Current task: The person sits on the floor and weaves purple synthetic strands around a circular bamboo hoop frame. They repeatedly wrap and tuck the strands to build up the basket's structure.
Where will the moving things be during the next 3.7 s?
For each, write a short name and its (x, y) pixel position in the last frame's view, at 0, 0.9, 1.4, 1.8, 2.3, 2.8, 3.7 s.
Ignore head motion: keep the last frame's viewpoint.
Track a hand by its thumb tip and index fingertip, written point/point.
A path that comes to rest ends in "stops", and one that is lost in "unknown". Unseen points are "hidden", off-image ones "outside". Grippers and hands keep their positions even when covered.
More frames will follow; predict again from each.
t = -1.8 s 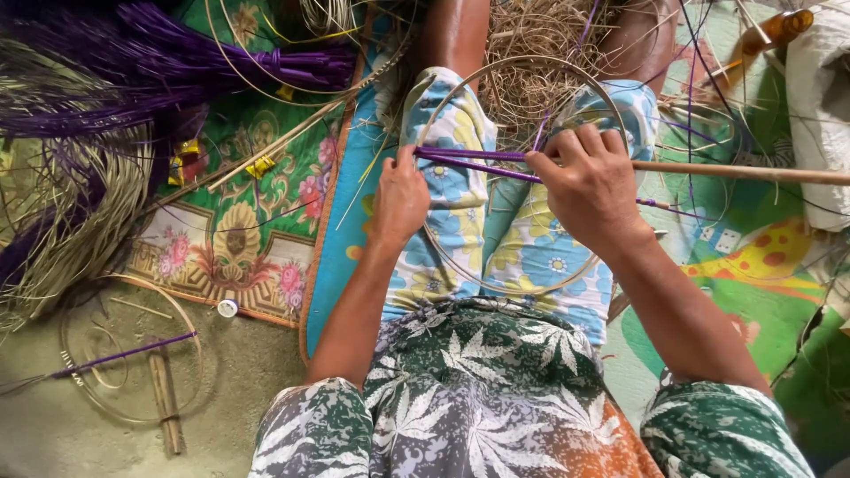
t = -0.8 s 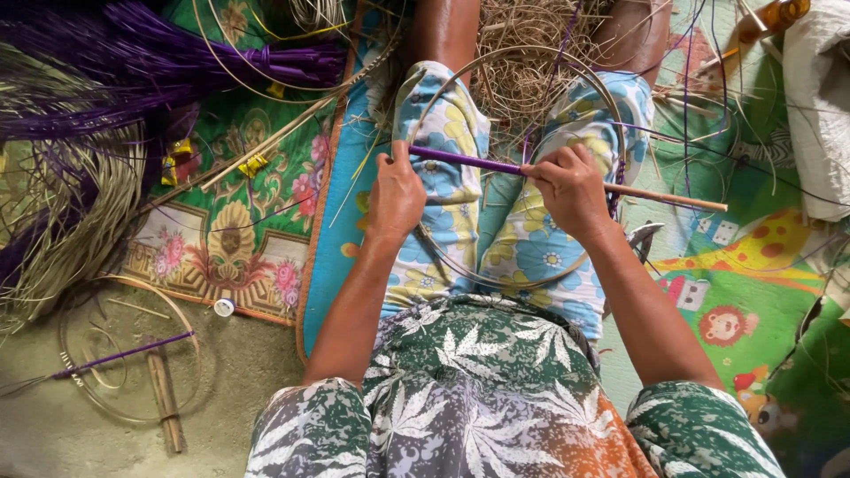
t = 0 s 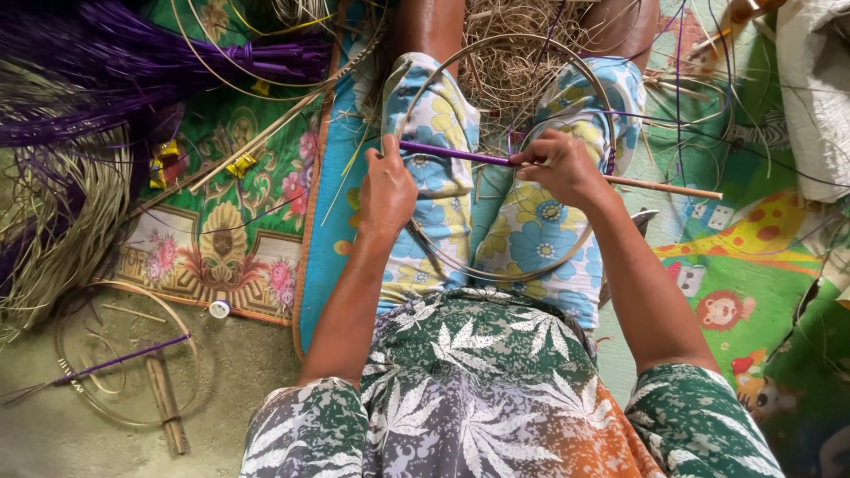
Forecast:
bamboo hoop with long half-wrapped purple stick: (510, 162) (517, 155) (564, 137) (559, 134) (548, 147) (561, 144) (598, 126)
bamboo hoop with thin purple crossbar: (505, 165) (506, 164) (533, 168) stops
purple weaving strand: (545, 100) (561, 116) (547, 191) (549, 148) (549, 157) (554, 155) (597, 137)
left hand: (400, 174)/(398, 147) (395, 166)/(393, 139) (529, 150)/(535, 106) (547, 150)/(554, 137) (542, 147)/(554, 157) (543, 148)/(559, 147) (608, 134)/(608, 138)
right hand: (519, 179)/(518, 166) (533, 167)/(527, 156) (558, 165)/(565, 151) (548, 160)/(561, 145) (554, 169)/(559, 155) (559, 157)/(564, 145) (579, 147)/(603, 124)

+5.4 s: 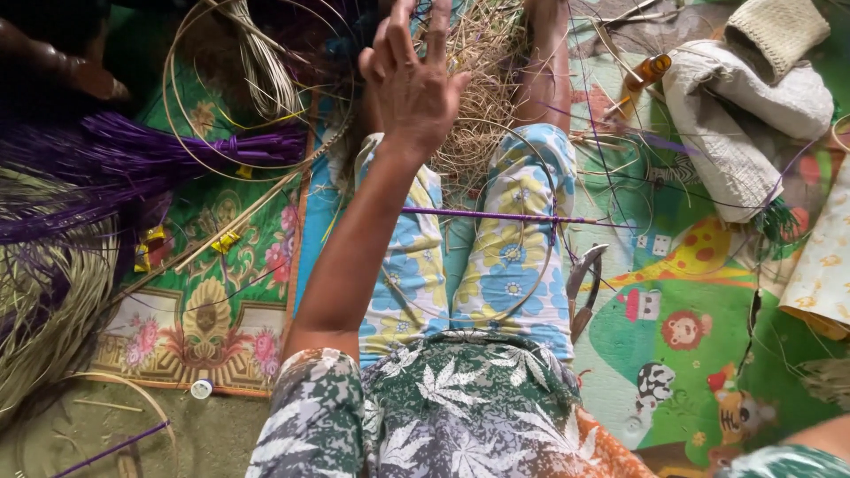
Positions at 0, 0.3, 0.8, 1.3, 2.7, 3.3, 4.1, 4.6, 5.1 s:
bamboo hoop with long half-wrapped purple stick: hidden hidden (539, 174) (462, 200) (469, 219) (464, 223) (468, 222) (646, 176) (491, 204)
bamboo hoop with thin purple crossbar: (471, 215) (471, 215) (471, 215) (453, 227) (460, 226) stops
purple weaving strand: hidden hidden hidden (621, 252) (640, 285) (645, 302) (646, 298) (566, 210) (475, 223)
left hand: (468, 74)/outside (434, 93)/(410, 59) (403, 212)/(396, 184) (362, 235)/(355, 217) (360, 234)/(357, 216) (360, 233)/(356, 215) (364, 233)/(360, 218) (370, 186)/(367, 169) (480, 219)/(479, 197)

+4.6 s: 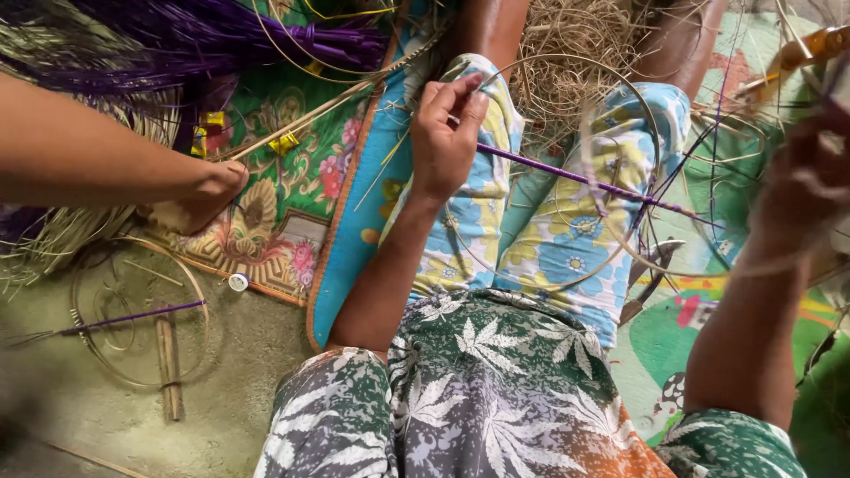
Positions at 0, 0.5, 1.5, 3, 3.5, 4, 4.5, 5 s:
bamboo hoop with long half-wrapped purple stick: (790, 159) (610, 149) (575, 156) (567, 176) (568, 193) (549, 188) (551, 181) (564, 176)
thin bamboo strip: hidden hidden hidden hidden hidden hidden (366, 74) (295, 21)
purple weaving strand: (671, 179) (582, 167) (561, 205) (468, 209) (437, 228) (452, 227) (450, 223) (432, 222)
left hand: (481, 96)/(482, 76) (598, 162)/(602, 136) (568, 159)/(570, 160) (379, 178)/(369, 179) (333, 181)/(337, 169) (404, 106)/(403, 105) (361, 60)/(364, 58) (273, 33)/(272, 32)
right hand: (805, 129)/(808, 101) (608, 167)/(612, 159) (576, 175)/(579, 161) (573, 189)/(569, 176) (575, 206)/(568, 194) (557, 199)/(552, 187) (555, 194)/(552, 189) (568, 188)/(567, 184)

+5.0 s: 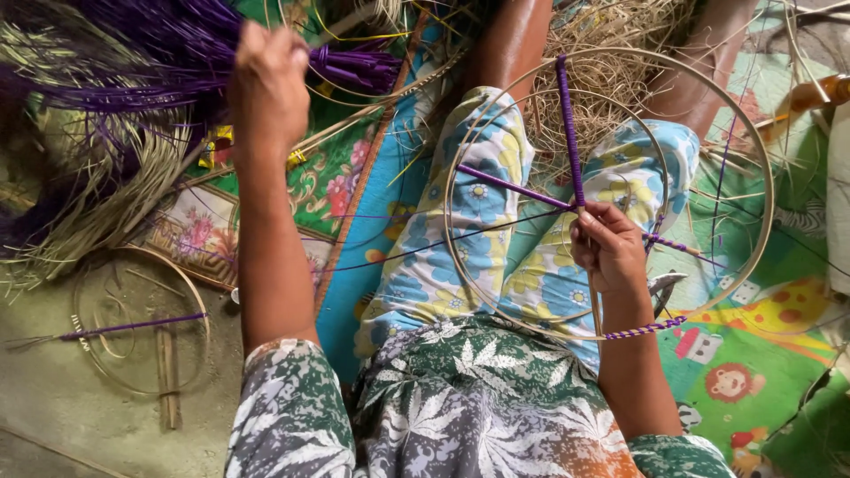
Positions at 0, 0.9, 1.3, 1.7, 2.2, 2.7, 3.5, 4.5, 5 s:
bamboo hoop with long half-wrapped purple stick: (580, 203) (570, 181) (560, 179) (555, 179) (559, 178) (560, 178) (572, 179) (583, 208) (584, 215)
thin bamboo strip: (319, 40) (533, 189) (548, 185) (549, 185) (555, 183) (559, 182) (563, 186) (603, 193) (592, 206)
purple weaving strand: (445, 242) (407, 240) (405, 246) (400, 242) (403, 238) (406, 242) (546, 188) (550, 267) (556, 238)
left hand: (296, 51)/(295, 50) (529, 197)/(529, 192) (544, 192)/(542, 190) (549, 189)/(549, 187) (555, 187)/(553, 187) (557, 187)/(555, 187) (552, 170)/(554, 175) (588, 174)/(588, 182) (549, 213)/(547, 214)
right hand: (584, 216)/(584, 211) (574, 195)/(573, 181) (566, 195)/(562, 181) (562, 197)/(557, 188) (576, 182)/(559, 183) (573, 183)/(561, 187) (584, 183)/(572, 190) (572, 213)/(565, 227) (581, 208)/(577, 225)

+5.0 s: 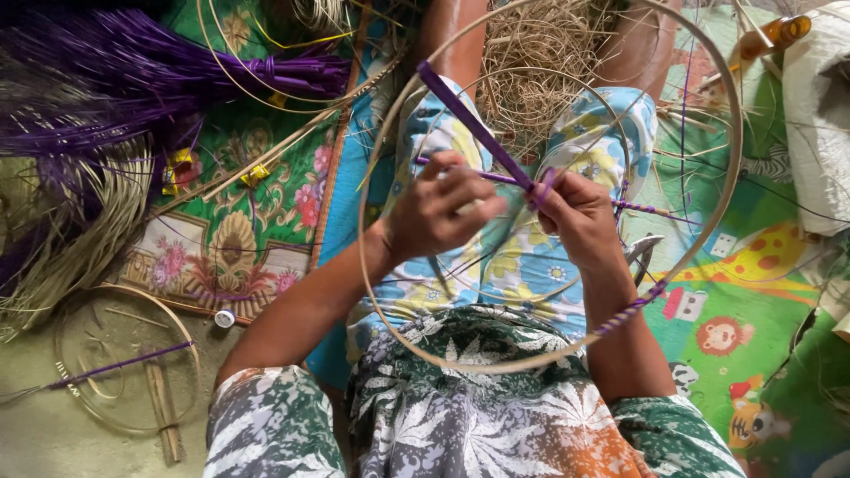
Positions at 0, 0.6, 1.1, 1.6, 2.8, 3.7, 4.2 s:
bamboo hoop with long half-wrapped purple stick: (538, 193) (517, 204) (590, 209) (534, 165) (599, 50) (535, 92) (500, 114)
thin bamboo strip: (545, 183) (531, 190) (587, 211) (530, 174) (577, 42) (519, 81) (512, 106)
purple weaving strand: (511, 219) (507, 169) (438, 157) (506, 185) (545, 147) (493, 136) (471, 217)
left hand: (496, 196)/(496, 197) (525, 160)/(520, 162) (320, 100)/(314, 102) (522, 177)/(536, 163) (521, 183)/(515, 183) (493, 149)/(480, 121) (476, 112)/(474, 113)
right hand: (533, 186)/(533, 203) (518, 206)/(529, 197) (588, 217)/(592, 206) (541, 167)/(540, 161) (594, 66)/(579, 56) (542, 101)/(544, 94) (499, 121)/(499, 115)

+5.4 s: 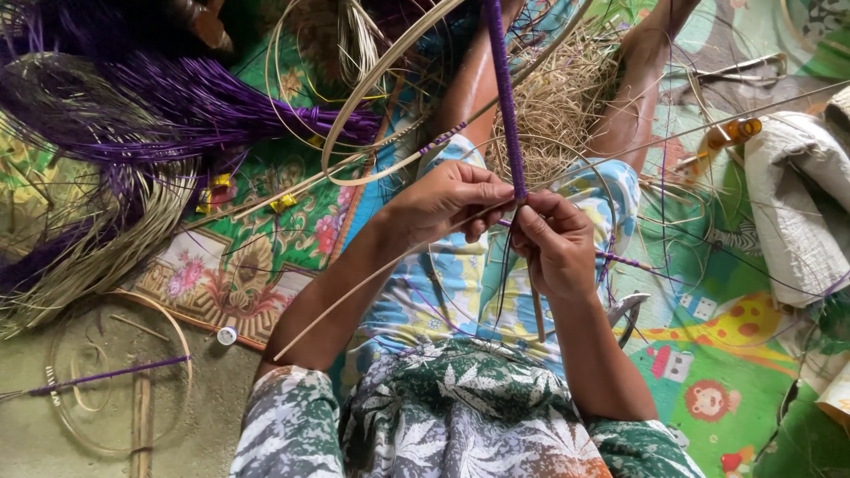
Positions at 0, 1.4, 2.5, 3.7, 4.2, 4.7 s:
bamboo hoop with long half-wrapped purple stick: (521, 199) (526, 187) (518, 183) (515, 159) (514, 147) (507, 129)
thin bamboo strip: (531, 190) (587, 171) (584, 165) (563, 173) (494, 154) (482, 129)
purple weaving strand: (507, 252) (489, 244) (480, 210) (397, 237) (382, 236) (370, 226)
left hand: (511, 188)/(508, 203) (506, 196)/(501, 185) (496, 195)/(502, 196) (509, 165)/(512, 152) (514, 151)/(514, 144) (500, 129)/(497, 131)
right hand: (523, 211)/(526, 204) (526, 199)/(523, 187) (517, 194)/(518, 182) (509, 174)/(519, 162) (501, 169)/(503, 167) (518, 159)/(498, 163)

